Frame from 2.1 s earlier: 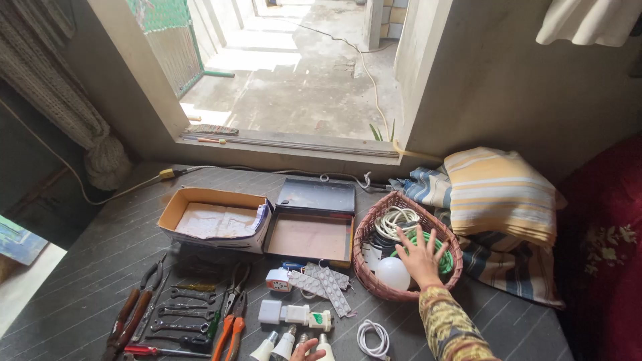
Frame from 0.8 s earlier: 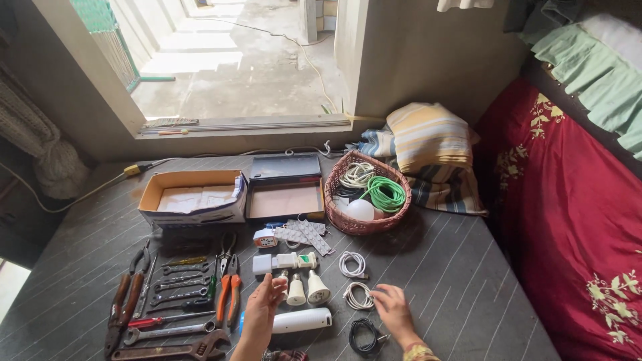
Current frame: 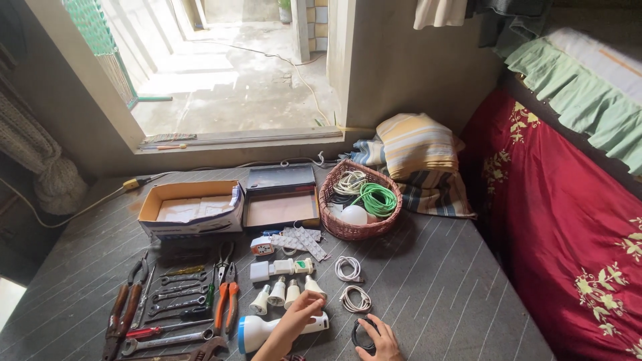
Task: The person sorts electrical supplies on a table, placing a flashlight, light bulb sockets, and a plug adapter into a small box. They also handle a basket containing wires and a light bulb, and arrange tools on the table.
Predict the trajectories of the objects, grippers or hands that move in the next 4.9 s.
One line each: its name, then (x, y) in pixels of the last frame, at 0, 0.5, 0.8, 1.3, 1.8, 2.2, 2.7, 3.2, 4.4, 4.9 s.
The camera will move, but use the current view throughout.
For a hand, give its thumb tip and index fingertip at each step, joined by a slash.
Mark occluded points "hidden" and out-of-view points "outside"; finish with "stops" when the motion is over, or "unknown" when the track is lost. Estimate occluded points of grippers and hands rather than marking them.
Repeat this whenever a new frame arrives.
woven wicker basket: (360, 201) (360, 201) (360, 201) (360, 201) (360, 201) (360, 201) (381, 205) (426, 263) (419, 259) (419, 259)
coiled black cable: (364, 336) (368, 319) (362, 314) (371, 222) (343, 175) (383, 257) stops
coiled off-white cable: (355, 299) (355, 299) (355, 299) (355, 299) (355, 299) (355, 299) (355, 299) (355, 299) (347, 304) (372, 329)
left hand: (320, 300)/(322, 302) (329, 313)/(330, 311) (318, 309)/(321, 307) (293, 299)/(297, 299) (286, 289)/(290, 288) (279, 296)/(284, 294) (284, 298)/(289, 295) (298, 306)/(302, 303) (275, 313)/(282, 310) (349, 275)/(350, 261)
right hand: (358, 351)/(359, 318) (361, 334)/(367, 303) (354, 331)/(357, 300) (360, 235)/(370, 212) (339, 188)/(348, 170) (378, 206)/(404, 199) (403, 232)/(400, 235) (451, 302)/(444, 306) (344, 318)/(346, 301) (370, 341)/(375, 340)

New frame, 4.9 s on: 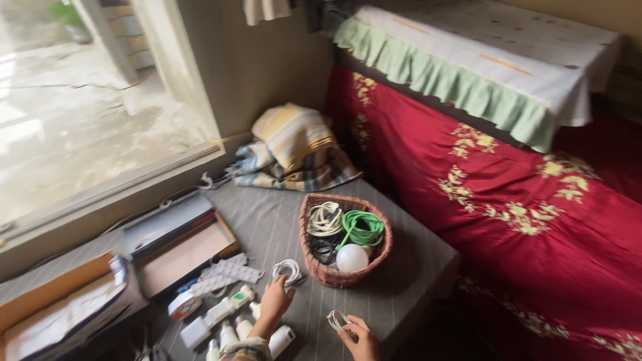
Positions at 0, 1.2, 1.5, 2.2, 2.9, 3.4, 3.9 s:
woven wicker basket: (344, 239) (345, 234) (334, 250) (323, 269) stops
coiled off-white cable: (339, 322) (294, 283) stops
coiled white cable: (286, 272) (206, 327) (207, 331) (314, 255) (316, 267) (306, 270) (306, 270)
left hand: (294, 287)/(290, 274) (215, 344)/(210, 336) (217, 349)/(213, 341) (312, 271)/(316, 267) (280, 321)/(274, 298) (273, 357)/(263, 337) (297, 244)/(304, 225)
right hand: (340, 332)/(343, 328) (320, 280)/(322, 268) (307, 300)/(311, 291) (341, 322)/(338, 310) (322, 262)/(319, 251) (345, 251)/(345, 241) (317, 276)/(312, 250)

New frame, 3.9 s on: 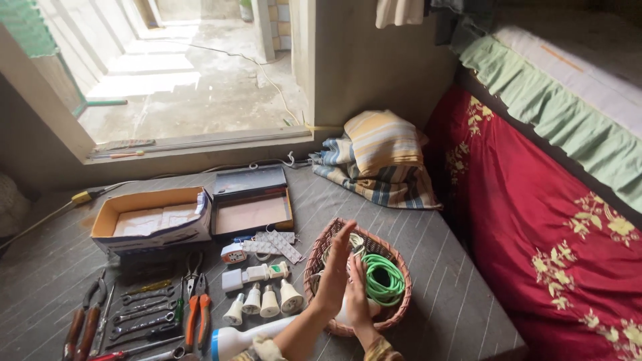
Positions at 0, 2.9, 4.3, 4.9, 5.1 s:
left hand: (335, 237)/(351, 224) (351, 322)/(344, 313) (224, 295)/(220, 294) (221, 294)/(224, 295) (221, 294)/(224, 285)
right hand: (345, 277)/(351, 250) (313, 309)/(309, 280) (247, 284)/(241, 269) (237, 307)/(243, 305) (240, 309)/(241, 300)

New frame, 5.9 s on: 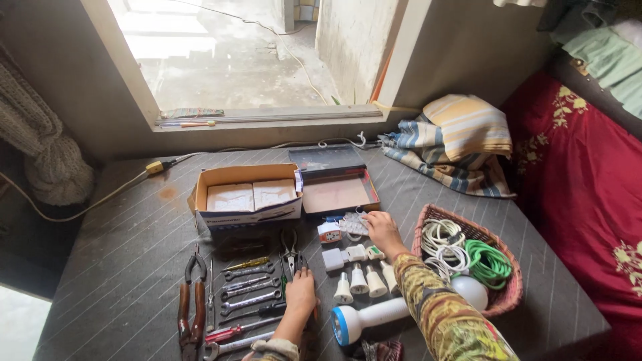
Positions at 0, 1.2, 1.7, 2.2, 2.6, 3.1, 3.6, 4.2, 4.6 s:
left hand: (315, 304)/(308, 271) (315, 307)/(309, 272) (315, 306)/(308, 271) (314, 305)/(307, 270) (321, 302)/(310, 268) (347, 348)/(340, 303) (354, 349)/(348, 305) (276, 319)/(259, 299) (274, 310)/(259, 294)
right hand: (366, 224)/(362, 217) (348, 228)/(342, 223) (351, 233)/(344, 225) (352, 236)/(346, 227) (352, 239)/(347, 224) (421, 279)/(427, 268) (427, 289)/(431, 274) (430, 285)/(434, 272) (433, 285)/(438, 273)

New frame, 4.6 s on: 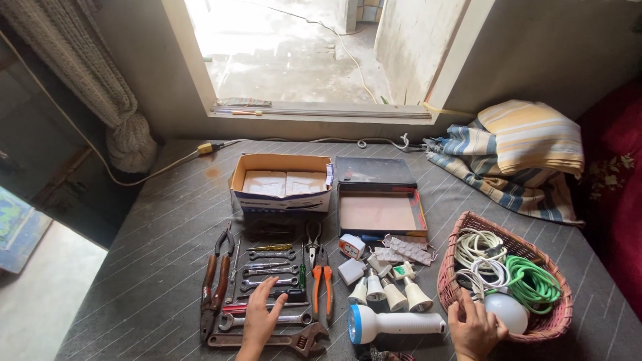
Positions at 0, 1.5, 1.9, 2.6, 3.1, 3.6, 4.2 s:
white and blue flashlight: (395, 324) (395, 324) (395, 324) (395, 324) (384, 325) (380, 321) (377, 195)
left hand: (285, 296)/(275, 278) (302, 318)/(297, 297) (311, 297)/(303, 280) (317, 298)/(309, 282) (316, 297)/(310, 283) (318, 298)/(310, 283) (323, 300)/(315, 286)
right hand: (457, 303)/(465, 291) (451, 304)/(459, 292) (445, 297)/(454, 283) (367, 291)/(368, 284) (383, 329)/(372, 316) (380, 332)/(370, 305) (372, 203)/(367, 187)

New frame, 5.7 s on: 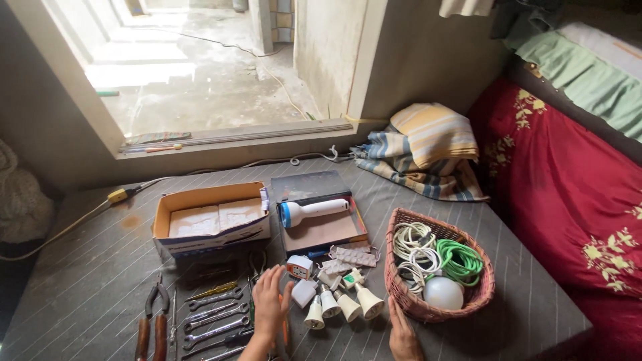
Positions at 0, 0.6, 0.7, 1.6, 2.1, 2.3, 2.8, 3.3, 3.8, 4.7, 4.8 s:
large cream bulb socket: (369, 302) (369, 302) (369, 302) (369, 302) (369, 302) (370, 299) (374, 280) (368, 212) (352, 211) stops
left hand: (292, 284)/(281, 268) (300, 223)/(284, 203) (299, 222)/(283, 202) (304, 290)/(298, 273) (279, 304)/(271, 290) (284, 304)/(270, 290) (290, 315)/(273, 298) (293, 317)/(276, 300) stops
right hand: (398, 323)/(390, 297) (391, 324)/(389, 299) (390, 324)/(389, 299) (390, 323)/(391, 293) (372, 325)/(394, 296) (363, 324)/(381, 292) (367, 291)/(385, 269) (359, 216)/(371, 205) (347, 216)/(352, 203) (352, 218)/(357, 207) (353, 216)/(358, 206)

